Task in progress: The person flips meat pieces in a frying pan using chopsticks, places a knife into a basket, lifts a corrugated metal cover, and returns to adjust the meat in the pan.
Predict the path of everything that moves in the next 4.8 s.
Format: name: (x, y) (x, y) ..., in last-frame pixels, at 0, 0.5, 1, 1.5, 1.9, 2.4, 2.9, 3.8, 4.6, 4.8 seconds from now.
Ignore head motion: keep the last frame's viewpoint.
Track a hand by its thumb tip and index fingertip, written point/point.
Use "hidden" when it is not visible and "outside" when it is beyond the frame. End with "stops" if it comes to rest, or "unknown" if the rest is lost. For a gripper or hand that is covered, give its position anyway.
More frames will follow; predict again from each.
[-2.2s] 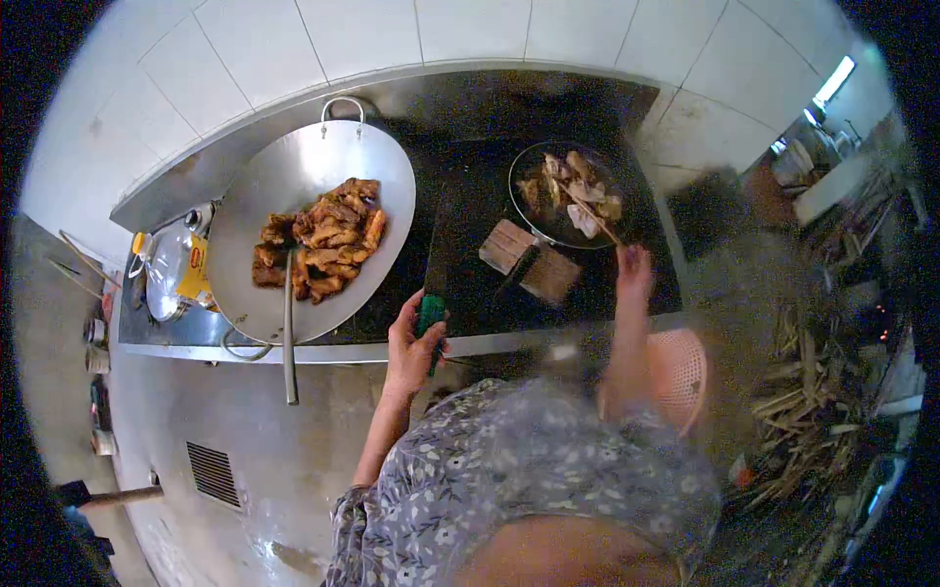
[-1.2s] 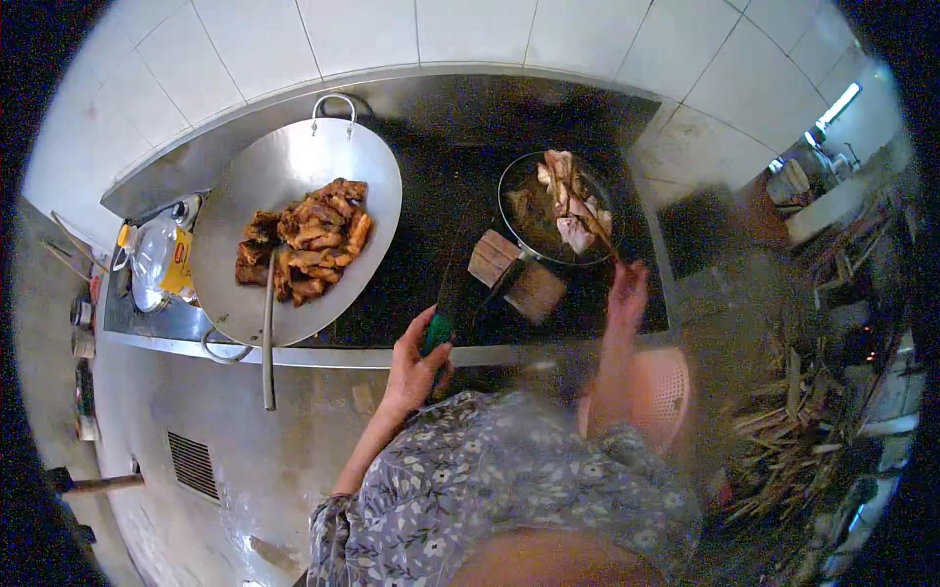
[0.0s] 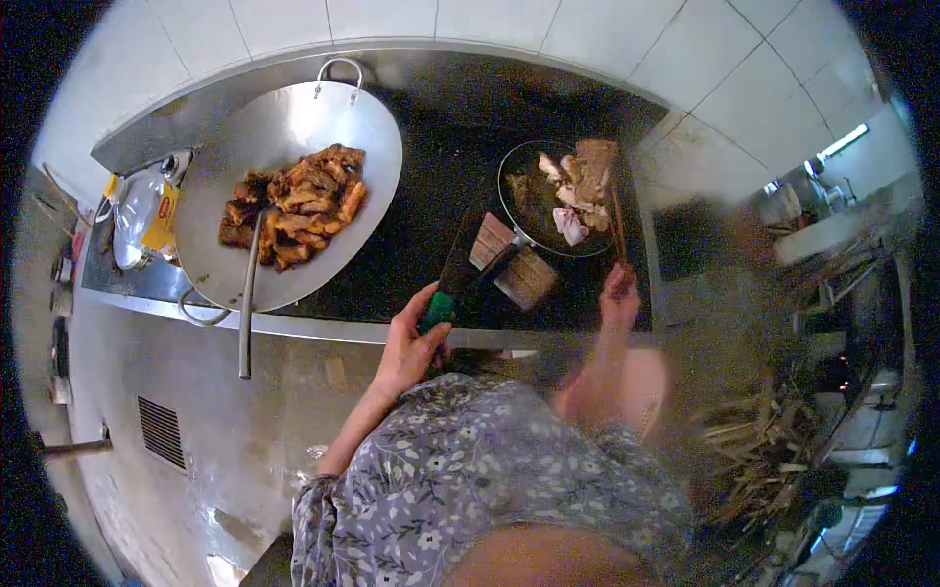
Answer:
green-handled knife: (454, 276) (494, 255) (501, 260) (443, 266) (283, 303) (237, 333) (235, 317) (375, 260) (388, 260) (404, 255)
pair of wooden chopsticks: (617, 227) (605, 233) (598, 237) (589, 220) (389, 174) (293, 152) (255, 154) (537, 209) (565, 204) (587, 204)
large browned meat slab: (593, 167) (576, 172) (566, 174) (543, 164) (332, 165) (275, 158) (263, 165) stops
small dark browned meat piece: (517, 189) (517, 189) (517, 189) (517, 189) (517, 189) (517, 189) (517, 189) (517, 189) (526, 168) (558, 151)
left hand: (446, 327)/(439, 284) (468, 325)/(469, 277) (483, 320)/(482, 276) (442, 324)/(433, 282) (311, 350)/(285, 319) (264, 383)/(243, 356) (256, 374)/(239, 348) (373, 315)/(361, 279) (393, 311)/(375, 277) (404, 312)/(389, 276)
right hand: (633, 275)/(630, 267) (632, 278)/(628, 271) (633, 280)/(628, 273) (624, 255)/(615, 250) (471, 173)/(461, 177) (340, 121)/(338, 126) (273, 140)/(273, 142) (577, 210)/(571, 207) (619, 239)/(611, 235) (627, 251)/(621, 245)

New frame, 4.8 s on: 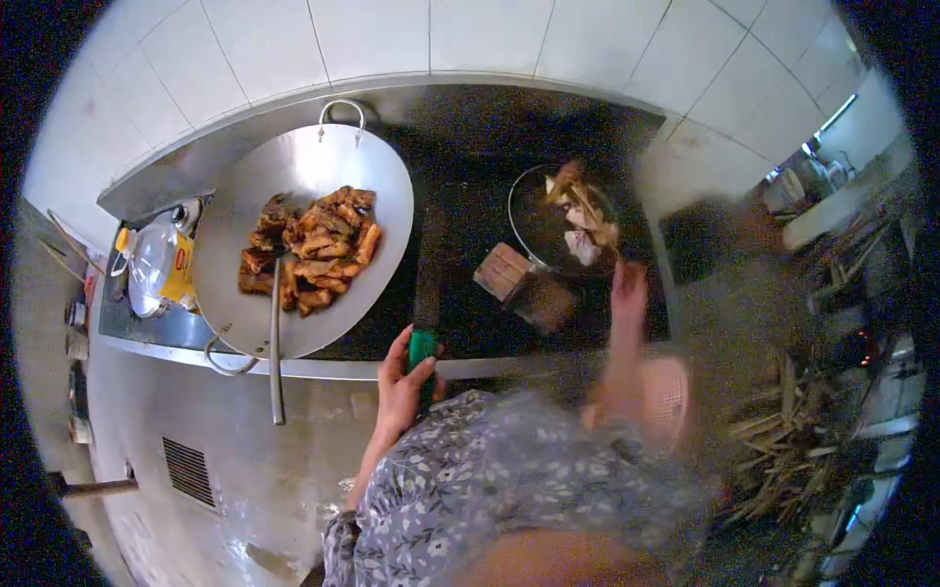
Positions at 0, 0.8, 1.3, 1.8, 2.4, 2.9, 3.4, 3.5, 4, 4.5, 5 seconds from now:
green-handled knife: (427, 305) (390, 304) (262, 378) (209, 413) (336, 320) (422, 298) (404, 301) (401, 301) (379, 316) (408, 296) (412, 309)
pair of wooden chopsticks: (599, 227) (559, 192) (392, 195) (236, 219) (525, 141) (629, 253) (607, 261) (595, 257) (577, 205) (612, 215) (611, 232)
small dark browned meat piece: (567, 178) (500, 163) hidden hidden hidden (237, 246) stops
pale pink meat piece: (582, 247) (582, 247) (582, 247) (582, 247) (582, 247) (582, 247) (576, 246) (561, 241) (544, 202) (533, 196) (533, 196)
left hand: (433, 361)/(415, 326) (409, 361)/(389, 329) (280, 412)/(252, 393) (252, 440)/(224, 426) (359, 382)/(338, 350) (433, 348)/(412, 309) unknown
right hand: (642, 270)/(636, 265) (627, 218)/(617, 210) (328, 176)/(325, 175) (238, 192)/(242, 189) (615, 164)/(601, 158) (687, 256)/(678, 252) (657, 252)/(647, 249) (646, 245)/(637, 242) (614, 205)/(606, 203) (645, 224)/(635, 221) (639, 229)/(631, 224)

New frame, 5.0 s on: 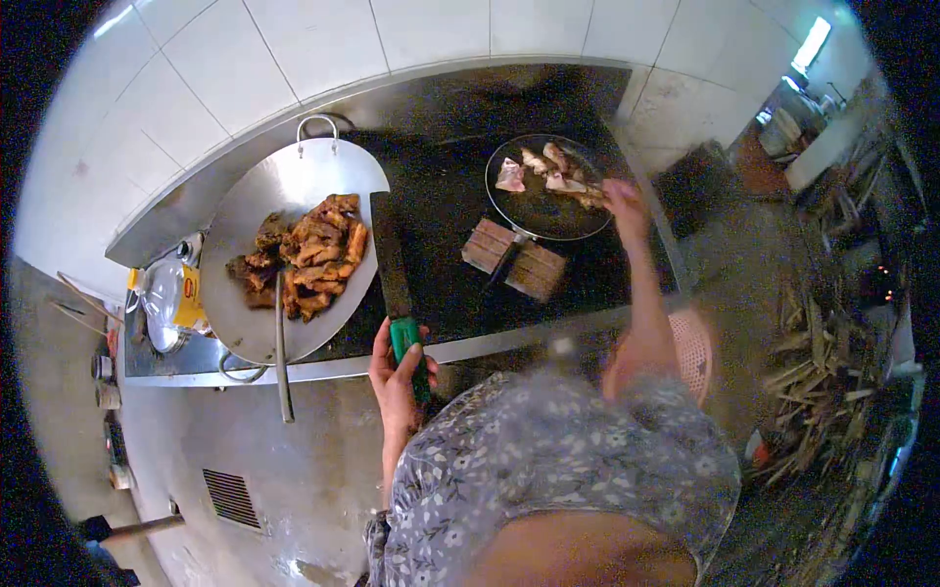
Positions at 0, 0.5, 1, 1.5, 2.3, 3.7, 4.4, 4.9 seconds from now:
green-handled knife: (393, 296) (397, 302) (403, 303) (397, 308) (408, 306) (613, 434) (622, 394) (652, 390)
pair of wooden chopsticks: (587, 194) (602, 193) (622, 219) (625, 198) (622, 248) (715, 539) (719, 521) (729, 514)
small lightly browned meat chunk: (590, 197) (589, 197) (590, 195) (587, 177) stops
right hand: (614, 186)/(606, 182) (631, 186)/(623, 183) (659, 211)/(655, 209) (645, 197)/(642, 194) (661, 251)/(656, 247) (702, 570)/(702, 567) (701, 568)/(702, 563) (716, 556)/(717, 551)

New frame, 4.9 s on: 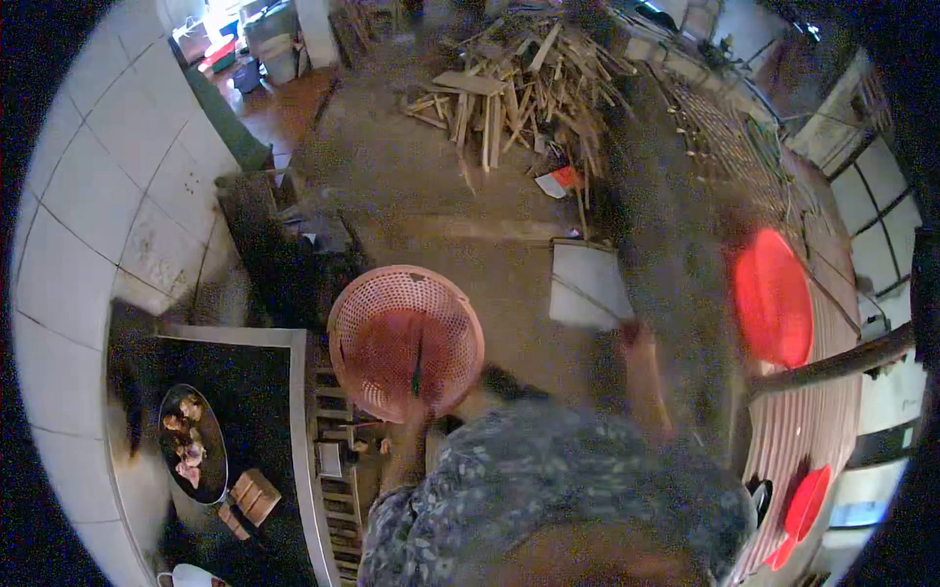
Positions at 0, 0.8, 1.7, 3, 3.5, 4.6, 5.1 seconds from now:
empty black frying pan: (758, 502) (758, 502) (758, 502) (804, 425) (811, 431) stops
red corrugated metal cover: (793, 433) (793, 433) (793, 433) (793, 433) (766, 516) (782, 494) (771, 491)
left hand: (443, 400)/(438, 389) (489, 387)/(492, 389) (722, 511)/(728, 501) (778, 430)/(778, 425) (727, 525)/(735, 529) (807, 487)/(808, 480) (808, 479)/(809, 471)
right hand: (642, 323)/(634, 322) (666, 444)/(663, 446) outside outside/(609, 586) (604, 584)/(597, 581) outside outside

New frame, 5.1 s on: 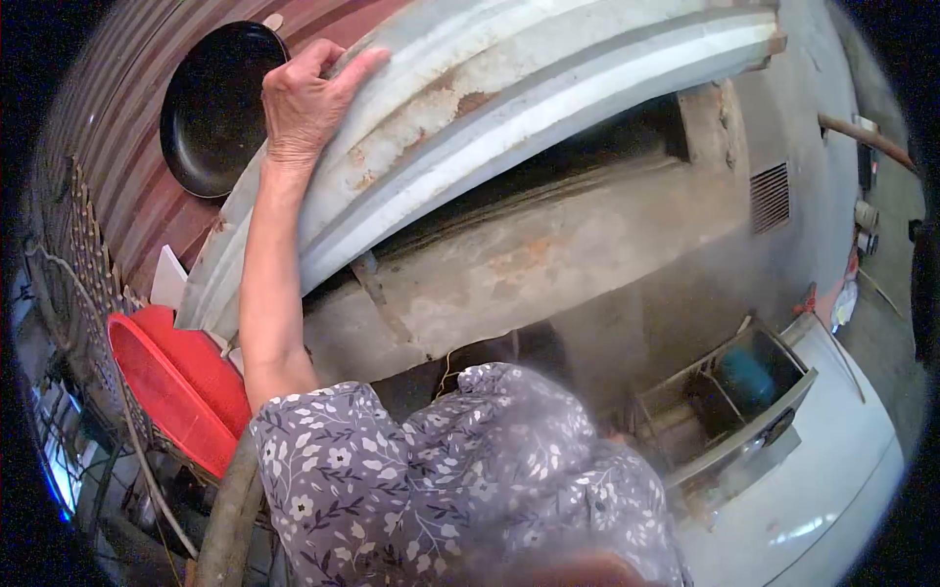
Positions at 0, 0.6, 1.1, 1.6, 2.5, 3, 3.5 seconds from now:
red corrugated metal cover: (455, 110) (512, 96) (557, 151) (622, 117) hidden hidden hidden
left hand: (379, 54)/(339, 65) (432, 110)/(388, 115) (540, 306)/(518, 303) (525, 251)/(529, 238) (659, 357)/(653, 355) (580, 414)/(578, 411) (582, 418)/(584, 415)
right hand: (607, 425)/(610, 431) (589, 421)/(592, 425) (568, 403)/(565, 409) (553, 427)/(546, 426) (475, 422)/(469, 416) (483, 539)/(482, 534) (453, 550)/(457, 546)

